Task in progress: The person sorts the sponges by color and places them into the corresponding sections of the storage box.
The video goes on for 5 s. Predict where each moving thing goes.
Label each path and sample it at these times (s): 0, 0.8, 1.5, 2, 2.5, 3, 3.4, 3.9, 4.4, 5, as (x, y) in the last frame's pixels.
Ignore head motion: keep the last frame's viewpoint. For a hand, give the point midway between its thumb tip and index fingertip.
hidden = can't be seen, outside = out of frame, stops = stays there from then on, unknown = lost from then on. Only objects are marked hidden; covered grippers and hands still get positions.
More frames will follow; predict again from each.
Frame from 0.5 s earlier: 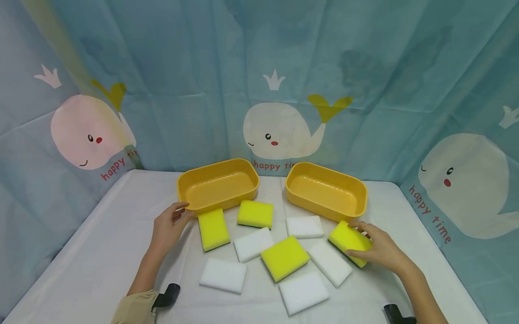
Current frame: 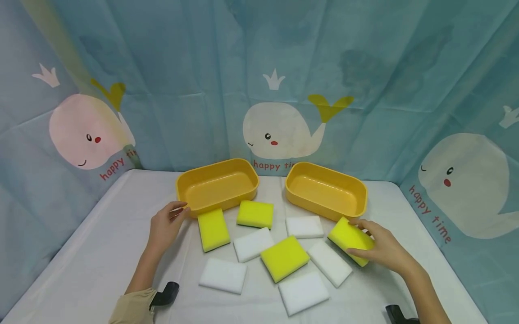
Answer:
yellow sponge: (351, 241) (347, 235) (334, 227) (325, 220) (313, 213) (303, 207) (296, 203) (288, 197) (280, 195) (273, 192)
right hand: (345, 239) (339, 234) (326, 225) (318, 217) (308, 211) (296, 205) (290, 201) (281, 195) (273, 192) (266, 187)

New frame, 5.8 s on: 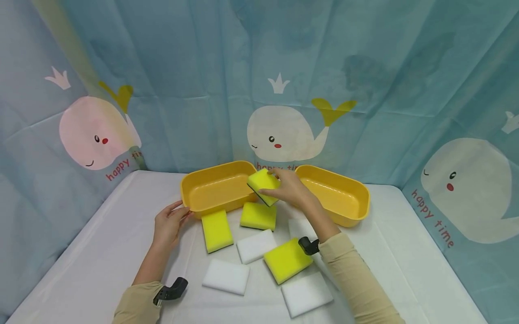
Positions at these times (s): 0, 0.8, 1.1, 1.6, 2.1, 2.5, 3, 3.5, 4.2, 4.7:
yellow sponge: (265, 186) (254, 183) (250, 181) (244, 179) (240, 177) (238, 176) (238, 177) (240, 185) stops
right hand: (259, 182) (247, 177) (243, 176) (237, 175) (234, 173) (232, 171) (232, 173) (232, 171) (234, 172) (236, 176)

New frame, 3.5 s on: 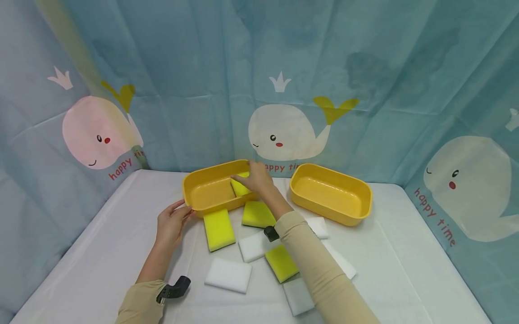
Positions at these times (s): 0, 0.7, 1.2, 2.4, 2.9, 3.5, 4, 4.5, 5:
right hand: (234, 170) (236, 171) (238, 175) (249, 190) (257, 199) (268, 209) (277, 218) (280, 230) (280, 239)

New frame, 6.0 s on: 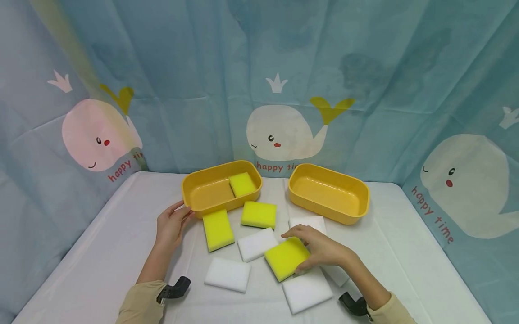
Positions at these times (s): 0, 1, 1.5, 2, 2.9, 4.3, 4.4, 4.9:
yellow sponge: (288, 258) (287, 257) (285, 255) (282, 252) (274, 233) (264, 214) (262, 213) (255, 210)
right hand: (284, 257) (285, 257) (283, 255) (282, 252) (272, 234) (261, 215) (260, 214) (253, 211)

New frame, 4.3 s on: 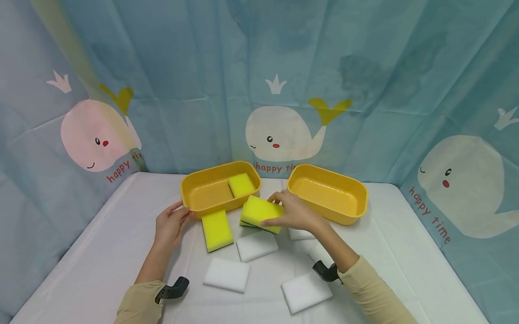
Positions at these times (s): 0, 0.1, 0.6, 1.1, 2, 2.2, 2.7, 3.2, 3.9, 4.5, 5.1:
yellow sponge: (263, 214) (261, 213) (254, 210) (248, 206) (239, 197) (238, 196) (232, 194) (226, 189) (218, 184) (214, 181) (212, 181)
right hand: (260, 216) (259, 214) (252, 211) (246, 205) (238, 195) (236, 195) (230, 193) (224, 188) (214, 188) (210, 184) (209, 182)

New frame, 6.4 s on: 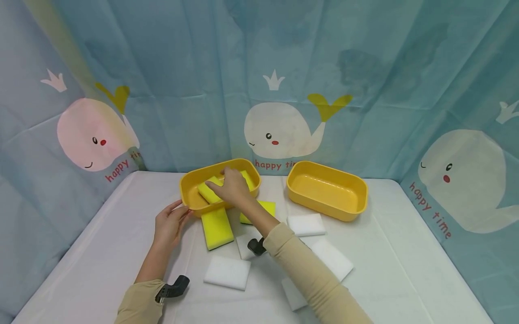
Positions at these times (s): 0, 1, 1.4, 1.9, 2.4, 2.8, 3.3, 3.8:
yellow sponge: (264, 210) (264, 210) (264, 210) (264, 210) (264, 210) (264, 210) (253, 214) (254, 214)
right hand: (208, 179) (216, 187) (220, 190) (227, 198) (234, 204) (238, 209) (245, 214) (246, 212)

